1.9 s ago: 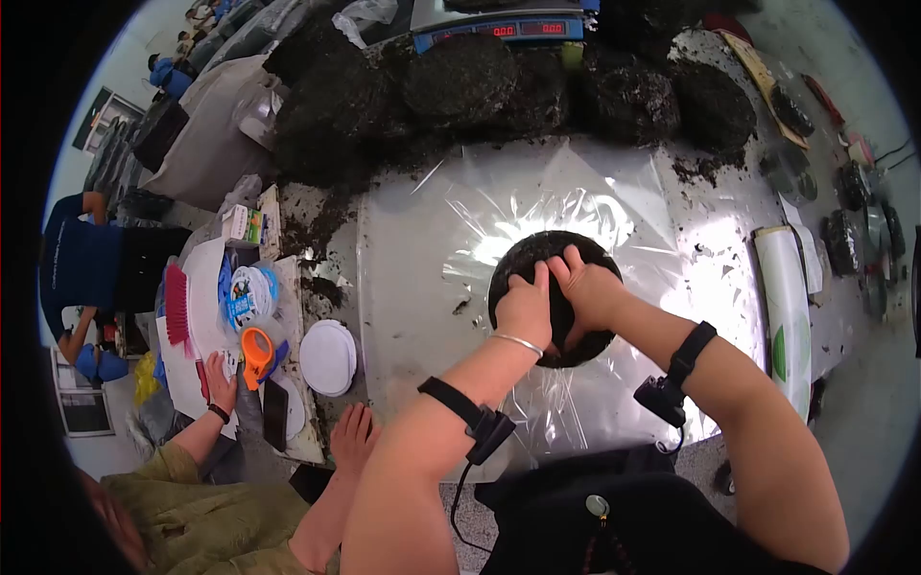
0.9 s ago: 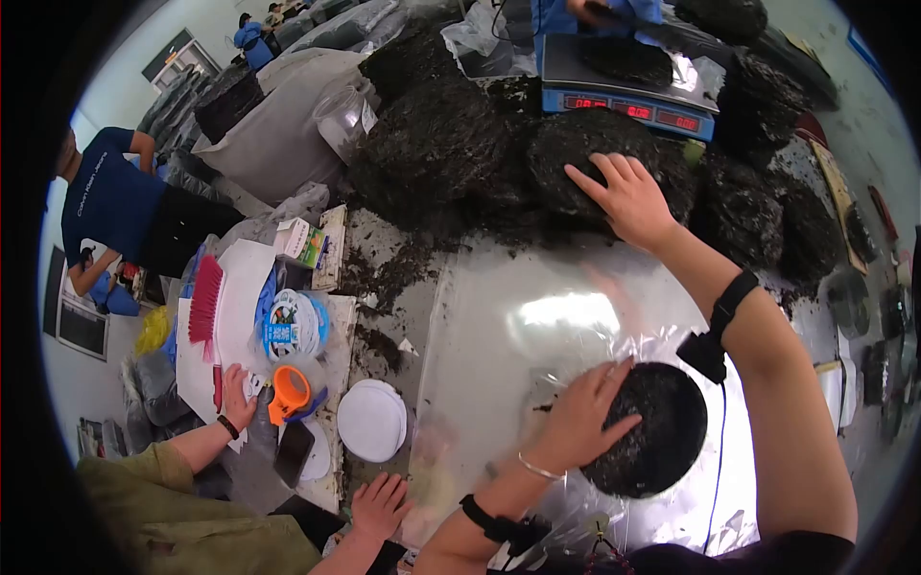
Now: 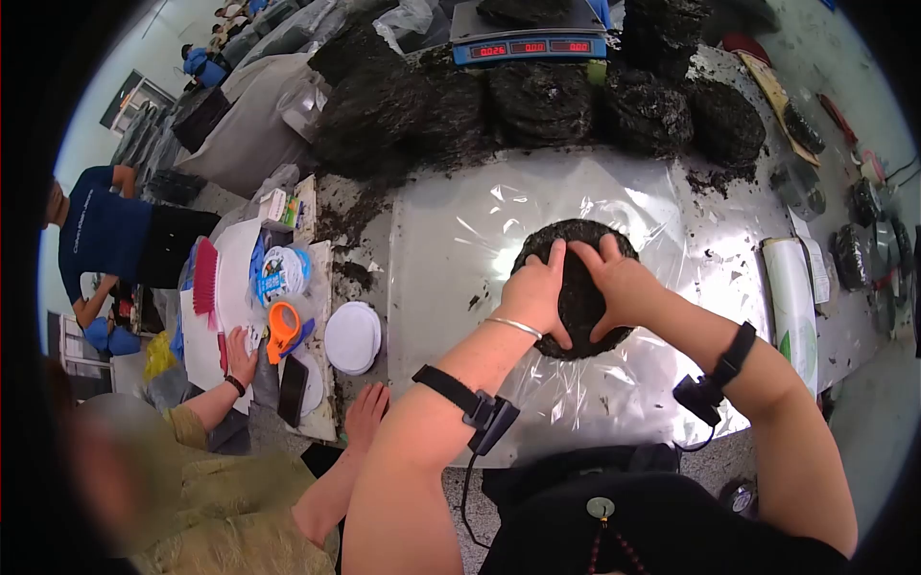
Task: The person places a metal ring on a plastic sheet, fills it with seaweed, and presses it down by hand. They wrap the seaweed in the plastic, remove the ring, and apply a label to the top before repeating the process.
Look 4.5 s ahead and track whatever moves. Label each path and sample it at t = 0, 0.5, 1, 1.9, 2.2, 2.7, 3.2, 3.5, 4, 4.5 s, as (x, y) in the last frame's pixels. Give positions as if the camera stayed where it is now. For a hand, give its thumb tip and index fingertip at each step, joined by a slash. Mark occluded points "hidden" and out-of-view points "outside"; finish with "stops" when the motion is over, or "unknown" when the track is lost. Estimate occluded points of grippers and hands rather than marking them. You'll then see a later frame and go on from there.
clear plastic sheet: (568, 299) (568, 299) (568, 299) (593, 317) (585, 305) (557, 337) (578, 298) (590, 306) (590, 317) (583, 317)
round dried seaweed bunch: (577, 286) (580, 291) (580, 289) (583, 316) (586, 317) (583, 312) (598, 307) (595, 302) (590, 305) (591, 317)
left hand: (561, 345)/(553, 241) (576, 307)/(563, 248) (599, 316)/(595, 249) (610, 343)/(596, 276) (613, 344)/(597, 276) (581, 473)/(560, 449) (578, 345)/(566, 310) (596, 301)/(584, 237) (591, 331)/(596, 271) (596, 326)/(593, 277)
right hand: (602, 337)/(578, 246) (592, 335)/(579, 250) (594, 343)/(617, 309) (691, 306)/(689, 313) (648, 368)/(695, 303) (586, 307)/(583, 292) (591, 317)/(581, 290) (589, 330)/(578, 305) (592, 325)/(591, 280) (597, 319)/(594, 289)

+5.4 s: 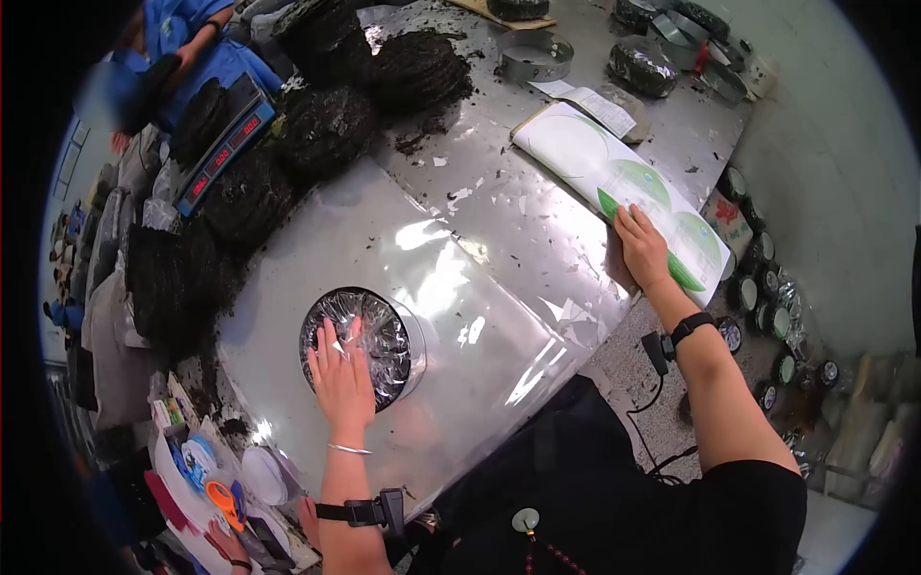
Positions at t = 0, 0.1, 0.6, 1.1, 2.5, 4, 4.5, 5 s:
metal ring mold: (363, 349) (363, 349) (363, 349) (363, 349) (503, 404) (556, 224) (487, 231) (347, 358)
clear plastic sheet: (357, 348) (356, 349) (345, 353) (333, 349) (392, 343) hidden hidden hidden
round dried seaweed bunch: (357, 348) (356, 349) (346, 352) (336, 348) (392, 342) hidden hidden hidden
round green and white label: (636, 196) (636, 193) (722, 145) (334, 353) (388, 334) hidden hidden hidden
clear plastic sheet: (396, 316) (396, 316) (396, 316) (396, 316) (396, 316) (386, 342) (390, 345) (369, 347)
left hand: (354, 354)/(355, 323) (353, 351)/(353, 321) (369, 351)/(331, 321) (339, 351)/(330, 328) (594, 436)/(579, 354) (529, 342)/(521, 348) (334, 375)/(346, 384) (485, 339)/(490, 331)
right hand: (627, 234)/(619, 218) (629, 222)/(625, 214) (728, 173)/(724, 163) (363, 383)/(334, 337) (384, 376)/(355, 358) (589, 228)/(570, 206) (478, 290)/(483, 274) (453, 501)/(442, 493)

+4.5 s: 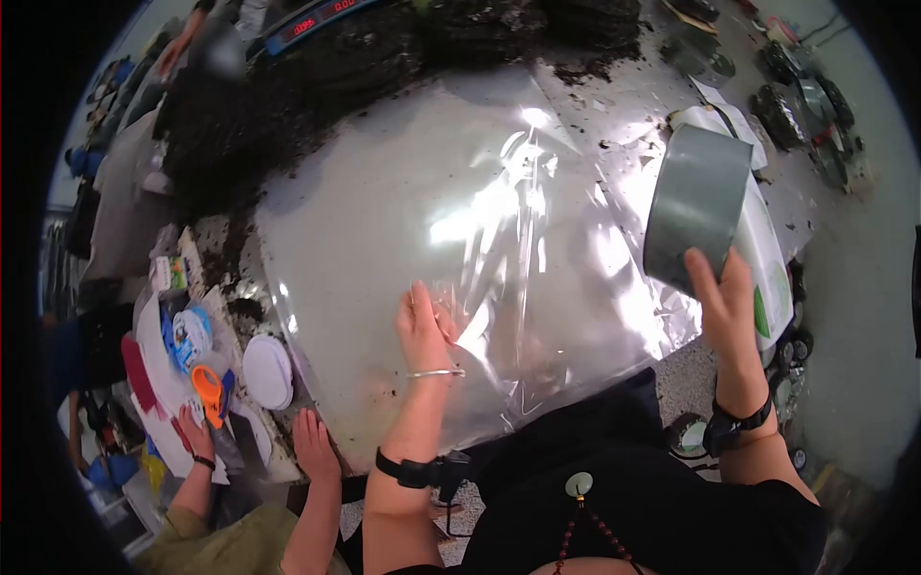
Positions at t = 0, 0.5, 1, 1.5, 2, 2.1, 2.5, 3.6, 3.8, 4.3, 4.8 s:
metal ring mold: (696, 208) (450, 270) (450, 270) (450, 270) (450, 270) (450, 270) (450, 270) (450, 270) (450, 270) (448, 264) (447, 242)
white round paper disc: (268, 371) (268, 371) (268, 371) (260, 362) (258, 384) (213, 414) (237, 361) hidden hidden hidden hidden
round dried seaweed bunch: (482, 26) (482, 26) (482, 26) (482, 26) (479, 16) (473, 15) (481, 7) (449, 268) (459, 264) stops
left hand: (432, 286)/(440, 301) (624, 304)/(624, 297) (402, 439)/(375, 426) (276, 362)/(270, 364) (249, 387)/(254, 394) (218, 391)/(225, 400) (261, 385)/(238, 348) (471, 326)/(414, 235) (475, 325)/(423, 237) (423, 241)/(414, 206) (424, 232)/(401, 195)
right hand: (682, 261)/(679, 247) (516, 463)/(504, 450) (601, 324)/(594, 311) (532, 24)/(531, 17) (506, 58)/(463, 3) (503, 42)/outside (521, 24)/outside (494, 300)/(443, 238) (497, 290)/(453, 238) (435, 191)/(431, 192) (490, 35)/(472, 8)

